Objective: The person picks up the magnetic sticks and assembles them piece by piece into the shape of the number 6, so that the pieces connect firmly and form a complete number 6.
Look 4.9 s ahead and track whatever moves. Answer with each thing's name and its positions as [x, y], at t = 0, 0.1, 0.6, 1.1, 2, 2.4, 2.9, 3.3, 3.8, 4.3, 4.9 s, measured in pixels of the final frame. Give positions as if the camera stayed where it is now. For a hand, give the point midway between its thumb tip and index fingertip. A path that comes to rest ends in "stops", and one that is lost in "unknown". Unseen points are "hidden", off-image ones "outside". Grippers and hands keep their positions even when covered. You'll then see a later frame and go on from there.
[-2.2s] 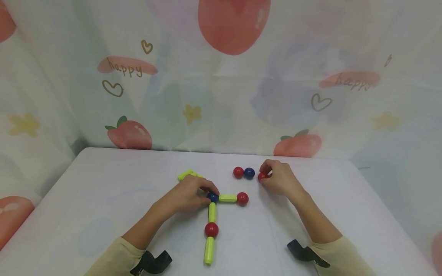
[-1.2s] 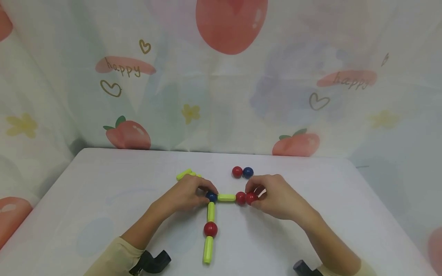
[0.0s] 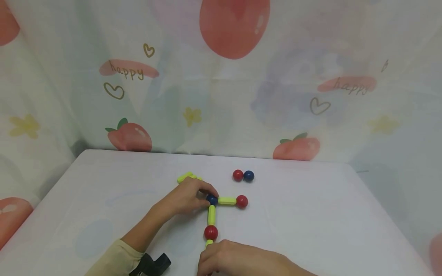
yellow-green magnetic stick: hidden hidden hidden hidden hidden hidden [194, 182] [195, 182] [197, 183] [198, 185] [204, 189]
left hand: [222, 200] [222, 200] [222, 200] [222, 200] [222, 199] [220, 199] [207, 185] [206, 183] [206, 183] [207, 186] [216, 190]
right hand: outside outside outside outside [244, 198] stops

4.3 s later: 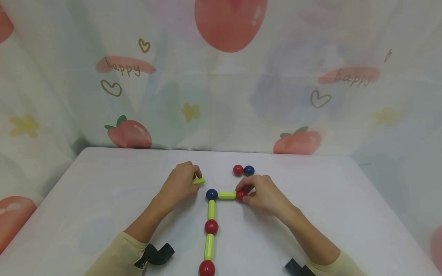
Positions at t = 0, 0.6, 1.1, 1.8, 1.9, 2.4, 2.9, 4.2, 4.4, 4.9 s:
yellow-green magnetic stick: [198, 182] [204, 185] [217, 198] [231, 220] [232, 222] [232, 228] stops
left hand: [207, 182] [216, 186] [230, 198] [244, 220] [245, 222] [244, 228] [242, 229] [244, 221] [234, 199] [202, 174]

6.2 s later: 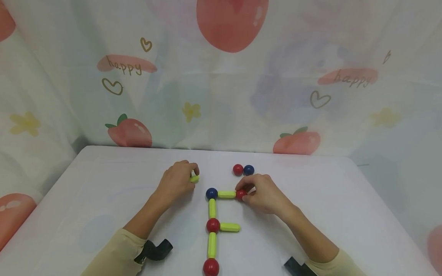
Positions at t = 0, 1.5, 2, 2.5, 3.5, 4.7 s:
yellow-green magnetic stick: [192, 179] [214, 219] [228, 243] [236, 262] [235, 271] [234, 268]
left hand: [203, 179] [226, 220] [236, 242] [245, 261] [246, 272] [246, 268]

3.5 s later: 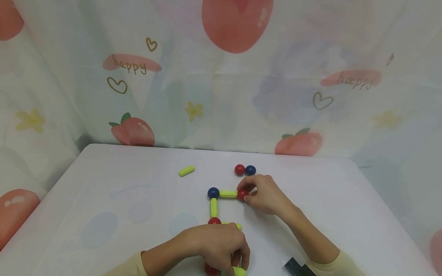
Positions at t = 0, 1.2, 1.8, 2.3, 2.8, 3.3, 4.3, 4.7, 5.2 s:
blue magnetic ball: [251, 170] [251, 170] [251, 170] [251, 170] [251, 170] [251, 170] [251, 170] [251, 172] [256, 181]
left hand: [247, 271] [248, 267] [247, 266] [246, 256] [227, 194] stops
right hand: [249, 193] [249, 193] [249, 193] [249, 193] [249, 194] [248, 193] [258, 170] [257, 172] [260, 180]

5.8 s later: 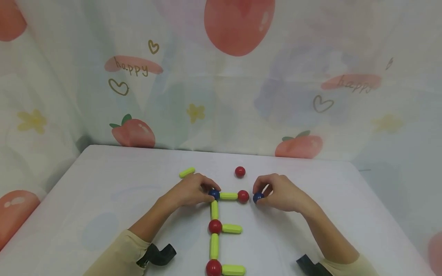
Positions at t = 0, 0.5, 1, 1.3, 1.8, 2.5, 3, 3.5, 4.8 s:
blue magnetic ball: [258, 199] [255, 212] [251, 223] [251, 227] [248, 228] [246, 224] [247, 223] [249, 228] [249, 228]
right hand: [263, 198] [260, 212] [255, 224] [254, 228] [248, 231] [245, 231] [245, 229] [246, 220] [250, 195]

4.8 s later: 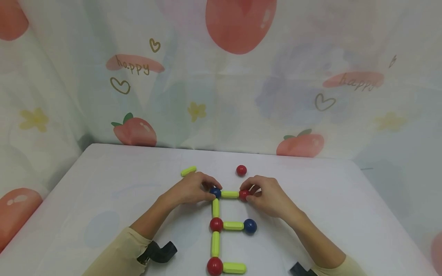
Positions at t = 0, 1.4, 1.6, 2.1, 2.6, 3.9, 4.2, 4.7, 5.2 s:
yellow-green magnetic stick: [189, 170] [188, 173] [189, 175] [212, 193] [241, 224] [251, 243] [252, 245] stops
left hand: [226, 193] [199, 173] [200, 175] [222, 188] [250, 217] [260, 236] [260, 239] [261, 244] [260, 244]

